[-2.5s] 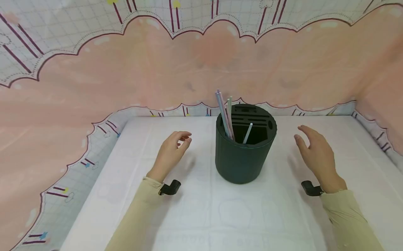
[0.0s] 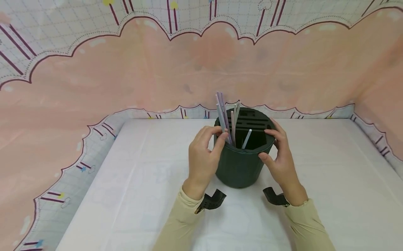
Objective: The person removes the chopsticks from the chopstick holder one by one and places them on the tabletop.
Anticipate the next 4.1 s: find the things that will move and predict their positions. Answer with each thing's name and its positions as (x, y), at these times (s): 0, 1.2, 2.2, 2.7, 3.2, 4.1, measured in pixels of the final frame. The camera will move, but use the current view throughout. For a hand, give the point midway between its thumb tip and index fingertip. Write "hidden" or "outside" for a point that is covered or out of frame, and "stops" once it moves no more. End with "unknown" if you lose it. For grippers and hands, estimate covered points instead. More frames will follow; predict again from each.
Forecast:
light blue chopstick: (224, 125) (144, 122) (197, 149) (202, 164) (202, 166) (200, 177)
left hand: (222, 133) (146, 119) (194, 142) (197, 152) (197, 154) (195, 148)

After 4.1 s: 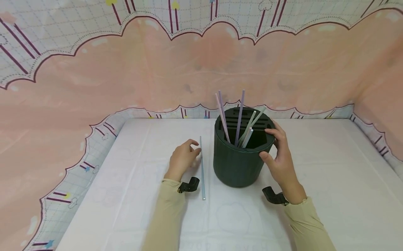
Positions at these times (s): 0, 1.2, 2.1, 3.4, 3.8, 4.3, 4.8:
pink chopstick: (224, 123) (224, 123) (225, 125) (213, 120) (187, 121) (166, 120) (191, 127)
left hand: (196, 147) (217, 129) (226, 133) (214, 126) (186, 120) (164, 117) (188, 120)

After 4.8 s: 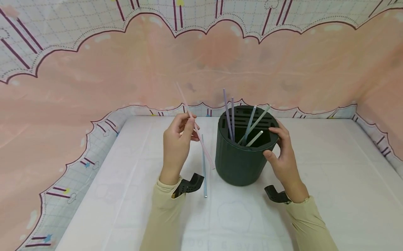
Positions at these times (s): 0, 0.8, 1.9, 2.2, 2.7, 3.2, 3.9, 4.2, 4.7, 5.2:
pink chopstick: (195, 126) (199, 149) (199, 165) stops
purple chopstick: (228, 117) (228, 117) (228, 117) (228, 117) (228, 117) (228, 117) (231, 125) (213, 125) (182, 123) (194, 149)
left hand: (192, 119) (195, 137) (195, 149) (197, 144) (210, 119) (227, 120) (230, 133) (212, 126) (177, 116) (190, 135)

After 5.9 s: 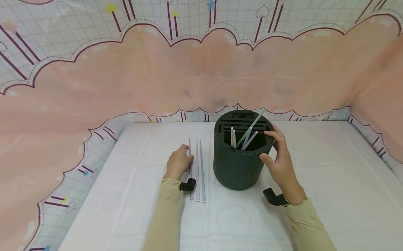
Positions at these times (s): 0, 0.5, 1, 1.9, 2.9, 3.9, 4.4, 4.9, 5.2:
pale green chopstick: (232, 138) (232, 138) (232, 138) (240, 144) (207, 134) (184, 149) (184, 160) (184, 169) (186, 173)
left hand: (187, 152) (194, 139) (207, 132) (235, 151) (203, 133) (174, 126) (179, 137) (180, 148) (181, 151)

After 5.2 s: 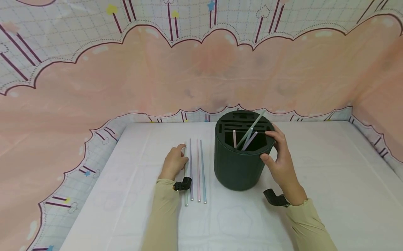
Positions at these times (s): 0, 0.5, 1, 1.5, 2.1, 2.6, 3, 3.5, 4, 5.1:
pink chopstick: (235, 140) (235, 140) (235, 140) (235, 140) (242, 146) (237, 142) (195, 130) (163, 125) (194, 146) (196, 169)
left hand: (182, 151) (193, 147) (205, 137) (234, 148) (235, 150) (234, 148) (197, 132) (159, 120) (190, 133) (192, 153)

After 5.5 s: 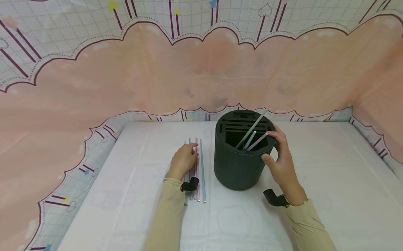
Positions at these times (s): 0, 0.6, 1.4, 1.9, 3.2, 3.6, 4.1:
light blue chopstick: (250, 140) (250, 140) (250, 140) (249, 143) (155, 129) (172, 137) (188, 155)
left hand: (194, 149) (200, 140) (237, 147) (243, 148) (140, 121) (167, 120) (180, 129)

